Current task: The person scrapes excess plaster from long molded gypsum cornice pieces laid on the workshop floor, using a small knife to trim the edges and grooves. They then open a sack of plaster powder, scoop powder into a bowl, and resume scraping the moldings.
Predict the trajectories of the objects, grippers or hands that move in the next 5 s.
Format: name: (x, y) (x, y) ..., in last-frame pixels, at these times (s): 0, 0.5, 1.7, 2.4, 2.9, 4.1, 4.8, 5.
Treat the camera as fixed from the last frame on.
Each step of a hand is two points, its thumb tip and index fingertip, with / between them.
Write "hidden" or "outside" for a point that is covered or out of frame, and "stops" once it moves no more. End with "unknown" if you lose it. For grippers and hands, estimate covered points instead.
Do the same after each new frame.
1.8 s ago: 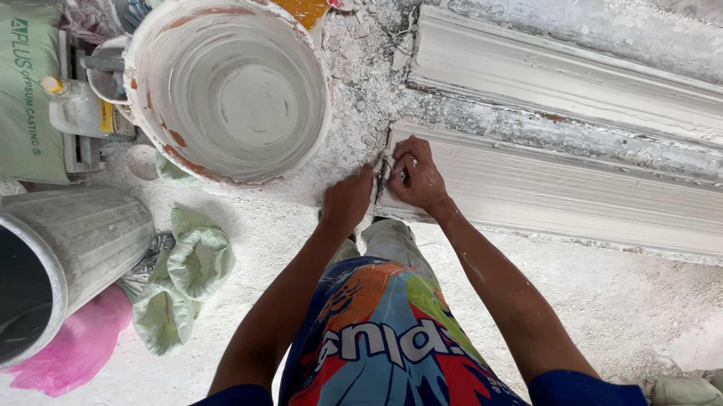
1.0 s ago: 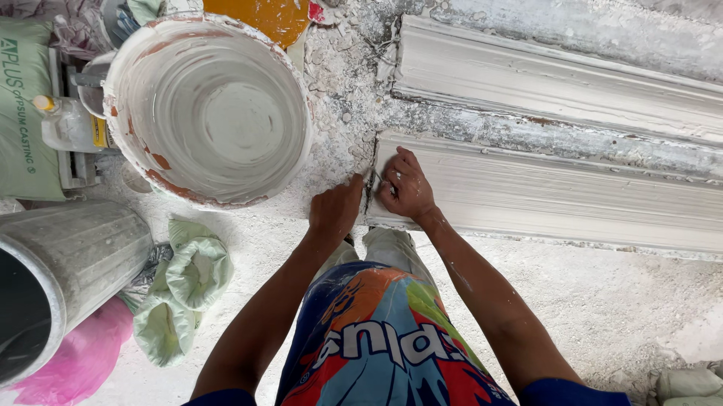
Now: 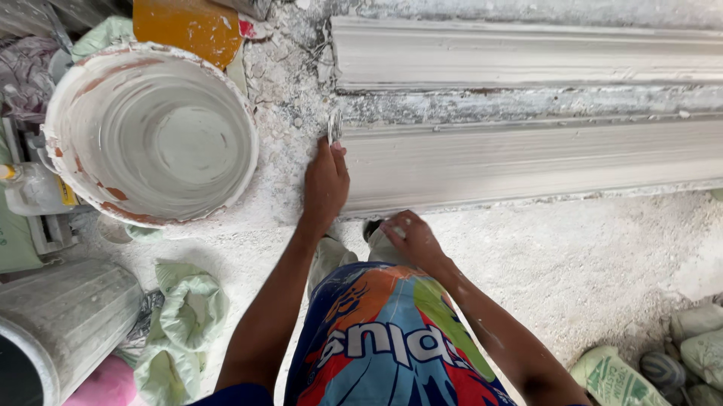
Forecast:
small putty knife with purple patterned handle: (333, 133) (395, 164) (327, 152) (362, 153) (424, 138) (623, 122) outside outside
left hand: (338, 148)/(338, 147) (374, 172)/(356, 151) (313, 172)/(301, 151) (365, 160)/(362, 150) (431, 142)/(423, 134) (636, 128)/(623, 121) outside outside
right hand: (383, 230)/(386, 220) (414, 180)/(399, 157) (353, 159)/(333, 144) (483, 174)/(489, 150) (493, 172)/(503, 153) (599, 182)/(616, 173) (712, 161)/outside outside

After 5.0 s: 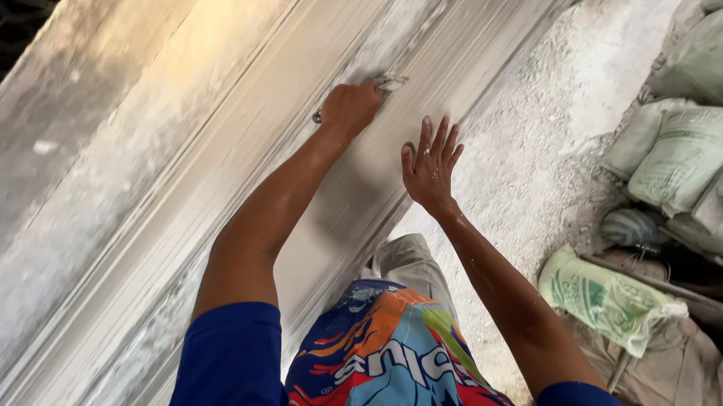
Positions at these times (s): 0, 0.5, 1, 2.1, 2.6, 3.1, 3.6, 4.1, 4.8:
small putty knife with purple patterned handle: (371, 90) outside outside outside outside outside outside outside outside
left hand: (375, 93)/(366, 94) outside outside outside outside outside stops
right hand: (406, 149)/(425, 121) outside outside outside outside outside outside outside outside

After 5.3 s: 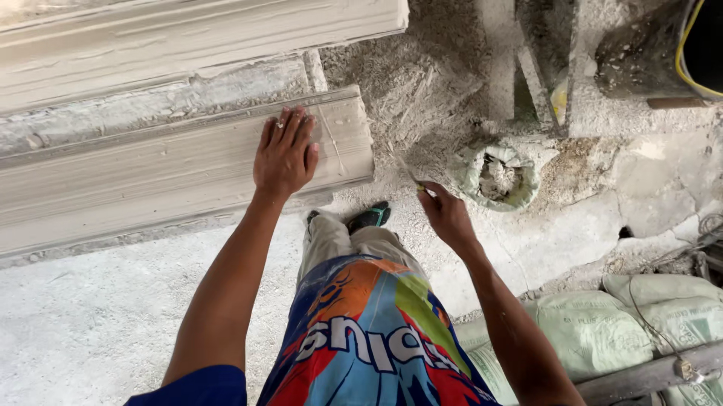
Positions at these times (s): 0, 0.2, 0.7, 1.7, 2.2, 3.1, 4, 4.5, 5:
small putty knife with purple patterned handle: (417, 184) (405, 182) (409, 179) (412, 148) (351, 122) (422, 115) (45, 348) outside outside
left hand: (313, 143)/(310, 117) (313, 144)/(310, 118) (313, 147)/(311, 121) (313, 150)/(310, 123) (315, 153)/(313, 123) (364, 150)/(367, 117) (48, 347)/(64, 333) outside outside
right hand: (415, 190)/(414, 180) (408, 193)/(406, 188) (404, 181)/(404, 173) (402, 150)/(401, 146) (370, 140)/(369, 127) (421, 133)/(420, 120) (89, 328)/(59, 315) outside outside

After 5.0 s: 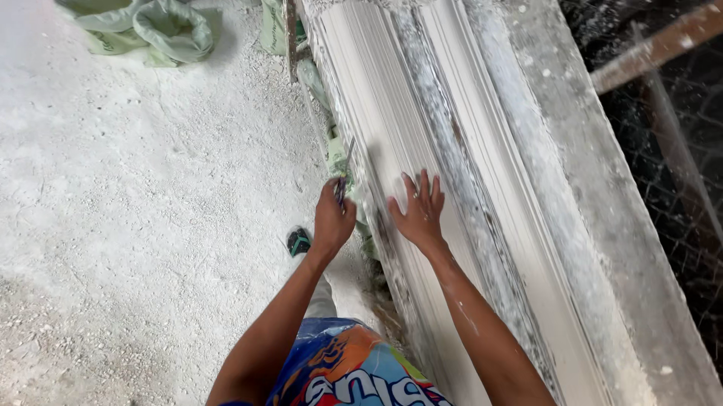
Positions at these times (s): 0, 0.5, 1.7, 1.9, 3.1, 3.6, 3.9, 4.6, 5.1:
small putty knife with purple patterned handle: (343, 178) (345, 115) (326, 147) (323, 121) (365, 214) (386, 269) (421, 356) outside outside
left hand: (347, 199)/(337, 179) (347, 140)/(342, 119) (315, 163)/(319, 146) (300, 124)/(315, 125) (345, 208)/(355, 213) (369, 266)/(374, 267) (405, 356)/(405, 353) outside outside
right hand: (389, 200)/(404, 175) (376, 164)/(393, 137) (370, 165)/(385, 141) (376, 170)/(391, 148) (350, 276)/(377, 285) (342, 299)/(367, 316) (339, 355)/(359, 376) outside outside

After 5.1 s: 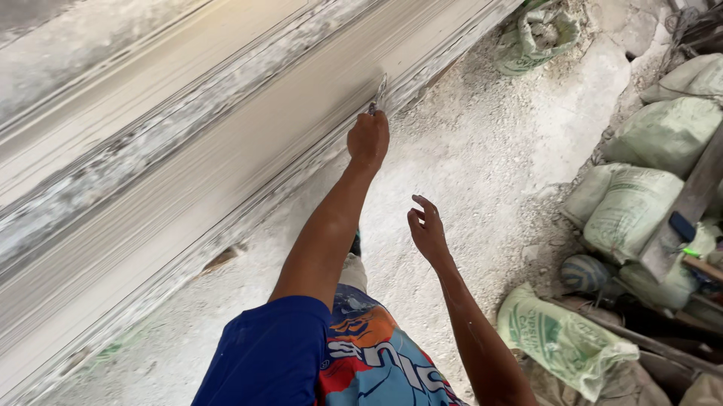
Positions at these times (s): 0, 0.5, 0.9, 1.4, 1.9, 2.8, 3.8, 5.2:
small putty knife with purple patterned handle: (375, 104) (433, 57) (430, 56) (441, 53) (455, 49) (456, 38) (467, 33) (440, 109)
left hand: (383, 115)/(375, 121) (438, 72)/(434, 74) (431, 71)/(424, 80) (449, 71)/(444, 67) (458, 66)/(455, 63) (461, 59)/(457, 53) (478, 49)/(473, 45) (445, 98)/(449, 105)
right hand: (411, 212)/(414, 197) (455, 149)/(455, 137) (479, 97)/(475, 86) (492, 63)/(485, 55) (503, 49)/(498, 43) (507, 1)/outside outside (505, 62)/(492, 68)

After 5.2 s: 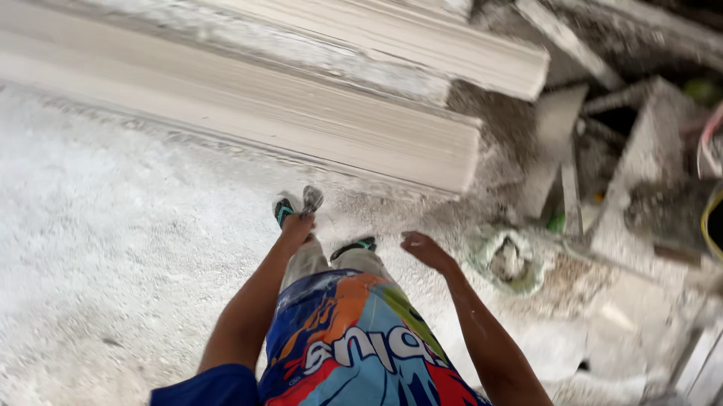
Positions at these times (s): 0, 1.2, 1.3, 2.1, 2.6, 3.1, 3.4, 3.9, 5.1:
small putty knife with purple patterned handle: (308, 210) outside outside outside outside outside outside outside outside
left hand: (321, 207)/(323, 216) outside outside outside outside outside outside outside outside
right hand: (395, 242)/(395, 235) outside/(3, 188) outside outside outside outside outside outside outside

